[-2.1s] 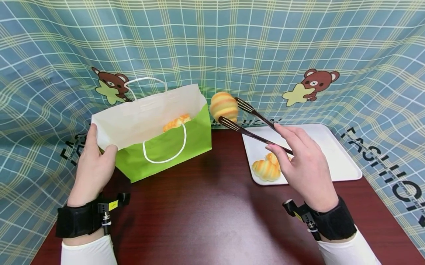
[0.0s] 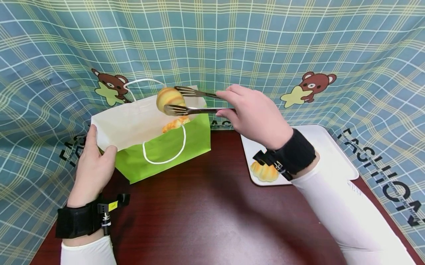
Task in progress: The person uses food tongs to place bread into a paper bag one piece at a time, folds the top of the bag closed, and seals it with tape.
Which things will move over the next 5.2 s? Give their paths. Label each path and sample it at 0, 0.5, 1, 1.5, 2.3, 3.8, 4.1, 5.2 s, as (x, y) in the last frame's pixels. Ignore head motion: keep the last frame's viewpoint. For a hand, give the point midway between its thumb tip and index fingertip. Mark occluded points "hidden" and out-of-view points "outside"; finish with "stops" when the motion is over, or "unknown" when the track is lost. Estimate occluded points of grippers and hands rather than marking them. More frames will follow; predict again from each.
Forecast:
metal food tongs: (203, 102) (184, 108) (174, 113) (174, 119) (172, 124) (174, 118) (174, 115) (204, 100)
round striped bread roll: (171, 102) (163, 115) (155, 121) (158, 127) (159, 132) stops
right hand: (217, 105) (198, 109) (188, 112) (187, 119) (187, 123) (183, 120) (183, 117) (215, 102)

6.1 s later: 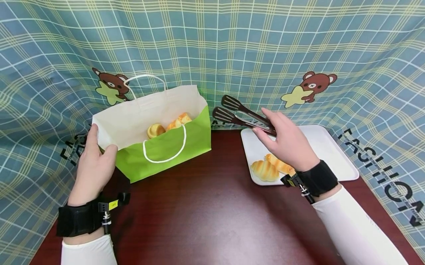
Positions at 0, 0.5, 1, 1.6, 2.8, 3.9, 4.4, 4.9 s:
metal food tongs: (247, 118) (274, 132) (301, 144) (325, 158) (334, 170) (333, 168) (330, 164) (324, 156)
oval yellow bread roll: (315, 169) (315, 169) (315, 169) (315, 169) (312, 169) (311, 170) (306, 168) (301, 158)
right hand: (259, 121) (285, 136) (313, 151) (337, 165) (347, 179) (347, 177) (343, 173) (337, 166)

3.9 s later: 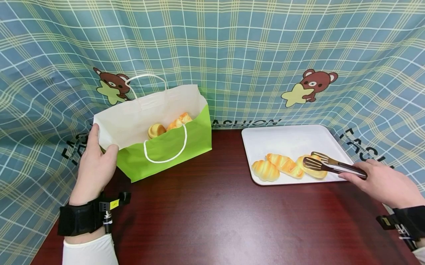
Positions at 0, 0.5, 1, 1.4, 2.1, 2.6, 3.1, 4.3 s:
metal food tongs: (335, 166) (331, 163) (325, 155) (320, 151) (312, 138) (300, 130) (287, 121) (261, 99)
oval yellow bread roll: (312, 166) (308, 163) (302, 155) (297, 150) (288, 139) (276, 131) (263, 123) (237, 103)
right hand: (348, 176) (345, 172) (339, 165) (335, 160) (326, 147) (313, 138) (300, 129) (276, 104)

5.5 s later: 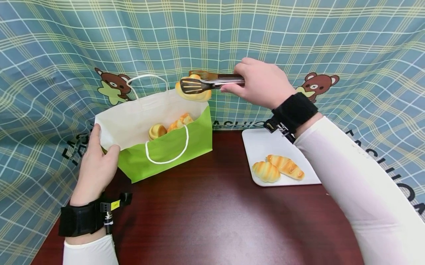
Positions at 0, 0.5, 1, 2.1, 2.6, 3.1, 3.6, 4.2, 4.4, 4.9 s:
metal food tongs: (214, 82) (191, 95) (189, 103) (194, 107) stops
oval yellow bread roll: (193, 88) (176, 103) (177, 110) (187, 113) (188, 113) (187, 115) (188, 119) stops
right hand: (231, 86) (206, 97) (203, 104) (206, 109) stops

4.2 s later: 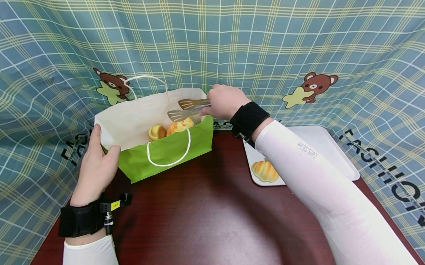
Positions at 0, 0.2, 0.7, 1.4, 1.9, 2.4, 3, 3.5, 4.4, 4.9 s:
metal food tongs: (193, 108) (193, 108) (195, 107) (198, 106) (201, 102) (211, 102) (221, 104) (231, 105) (259, 116) (277, 135)
right hand: (207, 112) (207, 112) (206, 111) (207, 106) (212, 103) (220, 104) (231, 108) (242, 108) (268, 122) (287, 142)

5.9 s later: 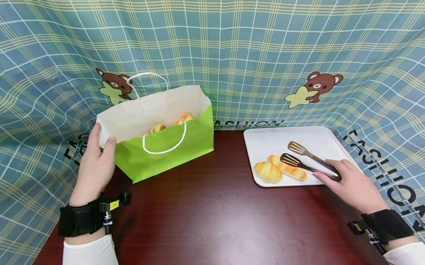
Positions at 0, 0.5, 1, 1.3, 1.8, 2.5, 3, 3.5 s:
metal food tongs: (311, 162) (318, 166) (318, 171) (317, 174) (316, 174) (320, 171) (321, 168) (323, 164)
long striped bread: (288, 168) (288, 168) (288, 168) (288, 168) (288, 166) (290, 161) (290, 161) (290, 158)
right hand: (322, 169) (329, 173) (329, 178) (329, 181) (328, 182) (331, 179) (332, 176) (334, 174)

